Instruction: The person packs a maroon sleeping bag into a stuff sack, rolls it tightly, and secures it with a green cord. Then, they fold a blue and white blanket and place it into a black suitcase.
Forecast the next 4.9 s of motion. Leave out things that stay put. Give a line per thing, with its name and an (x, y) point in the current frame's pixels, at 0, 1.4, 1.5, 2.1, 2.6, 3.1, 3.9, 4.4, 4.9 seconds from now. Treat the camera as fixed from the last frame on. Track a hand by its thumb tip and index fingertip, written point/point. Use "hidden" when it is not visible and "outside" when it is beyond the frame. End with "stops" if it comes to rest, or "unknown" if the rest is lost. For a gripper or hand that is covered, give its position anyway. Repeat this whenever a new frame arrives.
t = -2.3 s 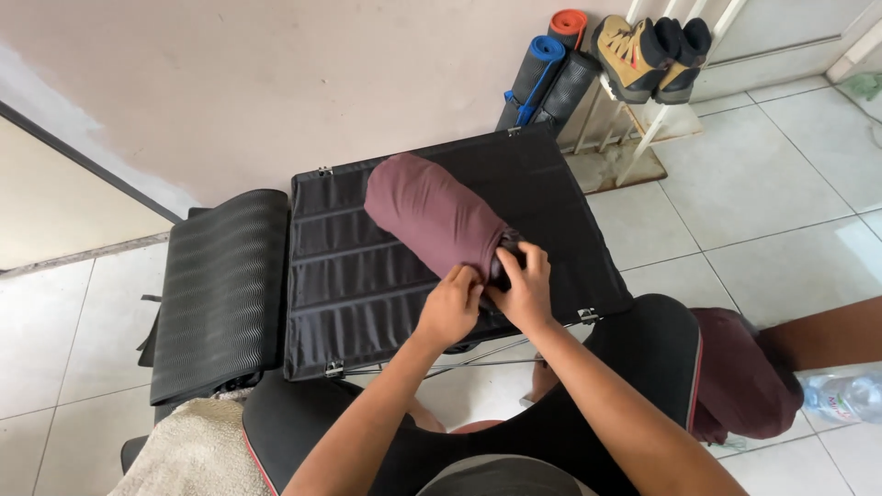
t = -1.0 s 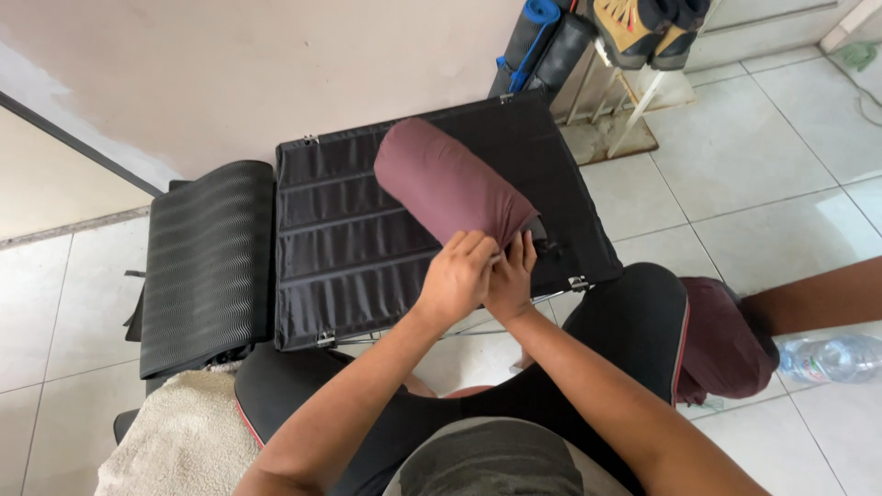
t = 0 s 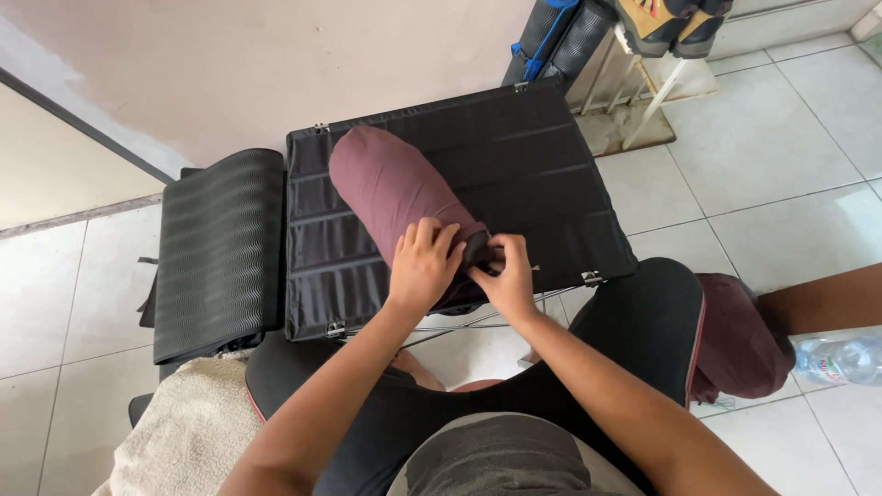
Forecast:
maroon stuff sack with green drawstring: (402, 203) (430, 161) (431, 166) (389, 160) (398, 167) (396, 165) (406, 164) stops
left hand: (461, 246)/(451, 232) (442, 245)/(472, 201) (441, 235)/(471, 200) (365, 198)/(384, 181) (403, 254)/(364, 249) (394, 252)/(388, 257) (419, 226)/(419, 227) (432, 226)/(433, 221) (413, 257)/(389, 253)
right hand: (470, 269)/(490, 244) (459, 257)/(484, 244) (465, 246)/(479, 241) (485, 285)/(498, 293) (513, 279)/(517, 291) (502, 276)/(509, 283) (502, 274)/(505, 281) (501, 278)/(505, 286) (514, 257)/(513, 245)

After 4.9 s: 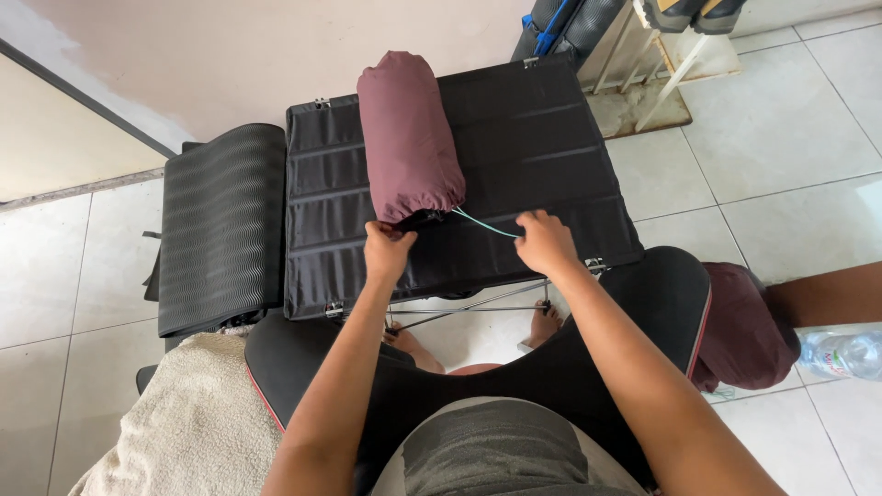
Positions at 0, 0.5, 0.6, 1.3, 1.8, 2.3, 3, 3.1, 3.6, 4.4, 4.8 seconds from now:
maroon stuff sack with green drawstring: (409, 138) (409, 135) (411, 135) (420, 132) (402, 122) (413, 165) (388, 156) (392, 162) stops
left hand: (414, 235)/(390, 230) (434, 219)/(396, 159) (427, 201)/(421, 151) (421, 221)/(470, 183) (407, 162)/(436, 127) (432, 265)/(498, 206) (442, 214)/(450, 198) (456, 237)/(463, 220) (476, 295)/(471, 291) (482, 289)/(476, 282) (490, 290)/(485, 272)
right hand: (517, 239)/(517, 226) (442, 217)/(454, 229) (454, 221)/(461, 235) (470, 249)/(477, 257) (499, 230)/(497, 237) (519, 239)/(511, 247) (532, 253)/(531, 264) (559, 252)/(556, 262) (550, 259)/(546, 253) (491, 272)/(491, 266) (489, 272)/(486, 274)

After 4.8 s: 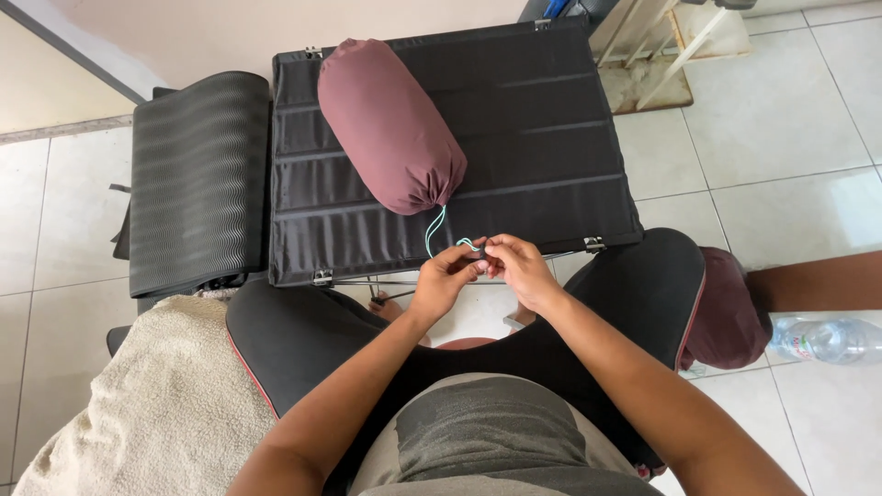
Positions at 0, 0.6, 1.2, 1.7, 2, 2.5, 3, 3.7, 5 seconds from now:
left hand: (488, 266)/(484, 247) (476, 254)/(468, 255) (472, 215)/(465, 215) (442, 203)/(446, 208) (456, 236)/(471, 242) (441, 235)/(450, 241) (450, 217)/(448, 224) (447, 227)/(446, 236) (460, 216)/(455, 206)
right hand: (487, 247)/(484, 249) (507, 279)/(521, 291) (517, 228)/(518, 200) (462, 243)/(473, 252) (484, 241)/(475, 247) (453, 224)/(453, 225) (466, 224)/(466, 216) (463, 224)/(453, 212) (470, 197)/(468, 194)

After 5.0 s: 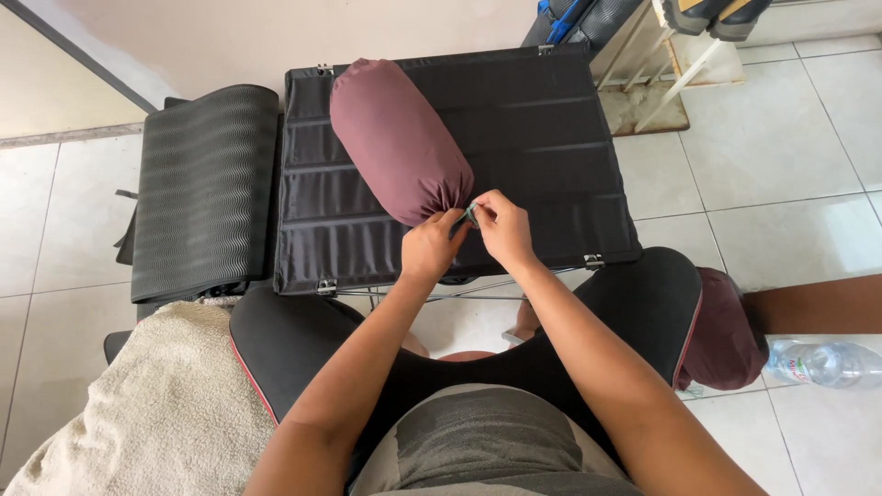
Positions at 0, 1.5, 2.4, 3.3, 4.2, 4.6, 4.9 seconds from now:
left hand: (466, 226)/(461, 217) (461, 242)/(461, 241) (428, 244)/(430, 229) (435, 229)/(439, 219) (422, 218)/(395, 182) (438, 216)/(403, 165) (438, 212)/(400, 165)
right hand: (476, 209)/(474, 205) (493, 210)/(495, 206) (448, 231)/(446, 230) (448, 215)/(452, 215) (436, 207)/(443, 209) (448, 201)/(456, 203) (449, 210)/(451, 210)

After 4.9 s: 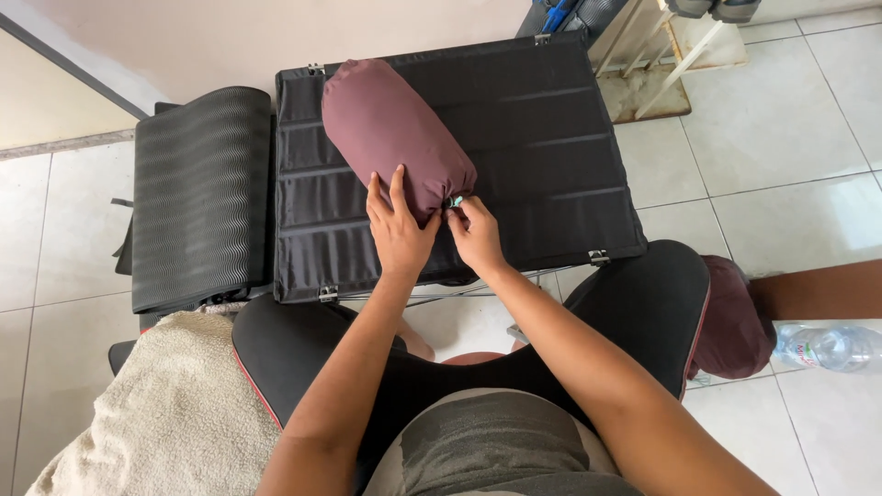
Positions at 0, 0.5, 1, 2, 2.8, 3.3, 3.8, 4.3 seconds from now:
maroon stuff sack with green drawstring: (397, 139) (397, 141) (400, 143) (397, 141) (397, 145) (399, 145) (399, 141) (464, 189)
left hand: (437, 214)/(397, 167) (434, 217)/(395, 172) (435, 221)/(400, 174) (434, 221)/(400, 174) (419, 234)/(380, 191) (419, 235)/(382, 189) (411, 238)/(405, 188) (324, 208)/(329, 195)
right hand: (449, 210)/(451, 210) (445, 208)/(448, 214) (450, 207)/(450, 218) (449, 204)/(458, 206) (462, 205)/(477, 208) (464, 200)/(474, 215) (429, 159)/(487, 143) (531, 180)/(539, 158)

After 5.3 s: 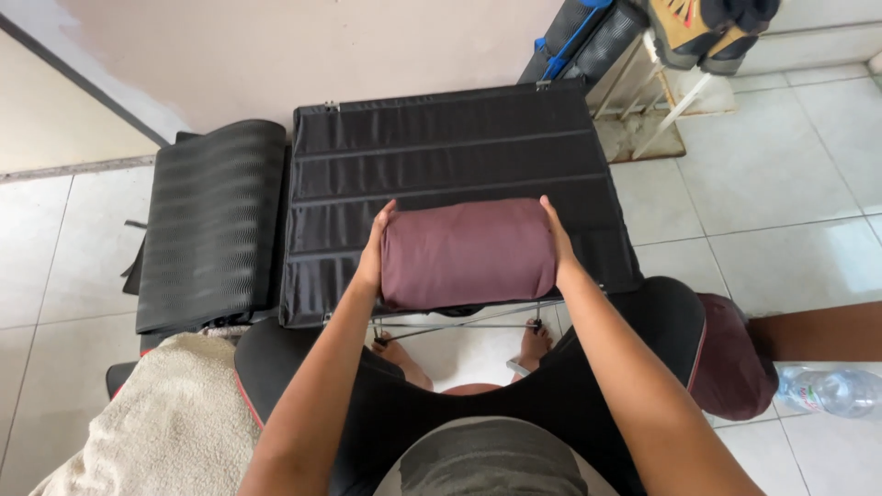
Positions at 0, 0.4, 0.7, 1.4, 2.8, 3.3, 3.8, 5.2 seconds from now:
maroon stuff sack with green drawstring: (467, 254) (506, 254) (678, 244) outside outside (805, 365) stops
left hand: (384, 208)/(398, 197) (402, 197)/(409, 226) (501, 188)/(505, 183) (577, 256)/(572, 229) unknown
right hand: (541, 194)/(530, 203) (536, 258)/(545, 224) (612, 267)/(633, 233) outside (768, 346)/(800, 334) (525, 229)/(531, 209) (444, 252)/(444, 235) (486, 236)/(490, 218)

